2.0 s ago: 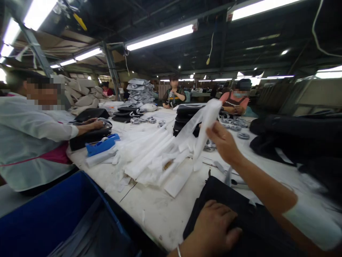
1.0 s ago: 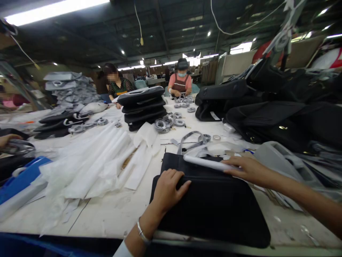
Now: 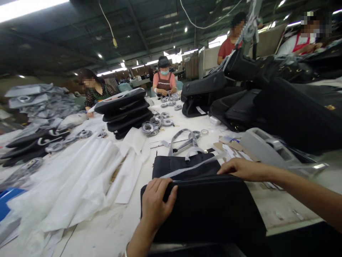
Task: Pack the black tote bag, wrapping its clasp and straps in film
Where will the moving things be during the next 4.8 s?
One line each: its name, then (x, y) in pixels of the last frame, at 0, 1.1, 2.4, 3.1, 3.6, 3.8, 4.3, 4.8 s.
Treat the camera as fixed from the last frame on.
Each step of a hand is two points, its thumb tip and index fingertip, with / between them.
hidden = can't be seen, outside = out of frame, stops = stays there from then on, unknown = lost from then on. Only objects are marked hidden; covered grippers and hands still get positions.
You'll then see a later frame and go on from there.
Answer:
black tote bag: (198, 200) (200, 209) (201, 206) (195, 208) (197, 210) (196, 211) (198, 206) (190, 193)
long translucent film strip: (190, 168) (206, 173) hidden hidden hidden hidden hidden hidden
left hand: (174, 187)/(173, 182) (185, 183)/(187, 169) (131, 176)/(131, 178) (155, 190)/(153, 183) (153, 188)/(150, 185) (152, 188)/(149, 185) (152, 192)/(147, 185) (150, 183)/(148, 176)
right hand: (224, 180)/(218, 182) (204, 212)/(198, 199) (205, 211)/(199, 197) (236, 189)/(229, 188) (257, 213)/(244, 208) (259, 213)/(243, 202) (248, 214)/(246, 196) (226, 178)/(222, 168)

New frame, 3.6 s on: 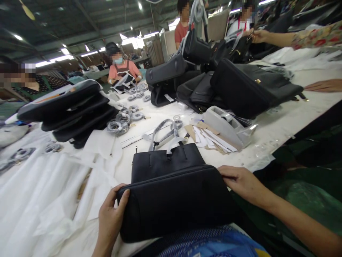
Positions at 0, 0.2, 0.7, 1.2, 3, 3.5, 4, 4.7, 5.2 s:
black tote bag: (174, 193) (171, 195) (166, 190) (154, 183) (141, 177) (129, 196) (145, 195) (142, 202) (138, 206)
left hand: (128, 190)/(125, 187) (127, 190)/(124, 187) (127, 194)/(122, 189) (125, 186)/(122, 179) (136, 162)/(136, 145) unknown
right hand: (218, 176)/(210, 176) (219, 176)/(209, 171) (212, 180)/(212, 166) (194, 156)/(192, 148) unknown

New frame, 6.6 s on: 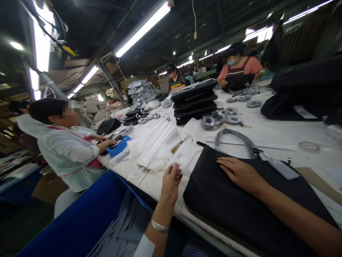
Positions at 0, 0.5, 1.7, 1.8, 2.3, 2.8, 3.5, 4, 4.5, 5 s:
translucent film strip: (174, 163) (173, 160) (230, 175) (230, 170) (219, 156) (230, 154) (231, 154) (233, 155) (220, 156) (182, 149)
left hand: (178, 163)/(177, 164) (170, 154)/(170, 152) (223, 158)/(225, 159) (224, 157)/(227, 160) (217, 150)/(216, 157) (225, 152)/(225, 157) (228, 154)/(225, 160) (228, 154)/(229, 156) (215, 160)/(211, 157) (186, 146)/(186, 151)

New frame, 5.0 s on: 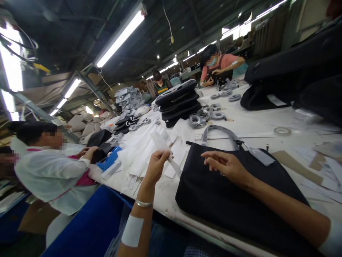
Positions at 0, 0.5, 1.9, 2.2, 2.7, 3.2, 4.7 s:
long translucent film strip: hidden hidden (330, 211) outside outside (271, 151) (254, 191)
translucent film strip: (167, 153) (221, 165) (222, 182) (223, 182) (223, 182) (215, 173) (216, 174)
left hand: (169, 150)/(172, 155) (220, 169)/(216, 174) (228, 182)/(225, 186) (227, 182)/(225, 186) (227, 182)/(225, 185) (217, 172)/(214, 178) (221, 174)/(219, 180)
right hand: (207, 160)/(202, 157) (208, 164)/(205, 164) (338, 210)/(306, 192) outside outside (276, 168)/(267, 152) (214, 189)/(200, 182)

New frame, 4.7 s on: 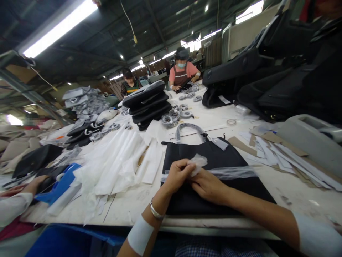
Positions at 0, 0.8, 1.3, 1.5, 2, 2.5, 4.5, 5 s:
long translucent film strip: (222, 173) (230, 174) (206, 176) (195, 177) (191, 180) (191, 180) (194, 179) (194, 179)
translucent film strip: (192, 166) (190, 168) (189, 170) (192, 174) stops
left hand: (197, 165)/(196, 171) (193, 186)/(198, 181) (197, 193)/(193, 176) (197, 193)/(192, 177) (183, 192)/(183, 181) (207, 194)/(209, 177) (203, 191)/(209, 178) (204, 194)/(209, 177)
right hand: (193, 181)/(180, 179) (198, 160)/(194, 174) (205, 164)/(204, 162) (215, 170)/(219, 174) (216, 171)/(225, 178) (223, 168)/(231, 175) outside outside

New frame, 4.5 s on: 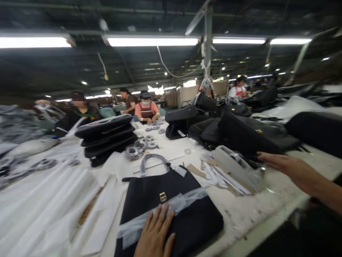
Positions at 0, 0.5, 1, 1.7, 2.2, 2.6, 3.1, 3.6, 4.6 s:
left hand: (170, 232)/(174, 211) (171, 235)/(174, 210) (169, 235)/(175, 212) (172, 236)/(175, 211) (174, 236)/(174, 211) (174, 237)/(174, 211) (173, 234)/(174, 212) (174, 234)/(173, 210) (179, 229)/(174, 205)
right hand: (268, 158)/(262, 160) (275, 165)/(268, 165) (292, 182)/(285, 185) (277, 181)/(283, 185) (295, 194)/(300, 197) (271, 199)/(265, 196) (181, 210)/(187, 211) (177, 204)/(186, 203) (191, 197)/(197, 193)

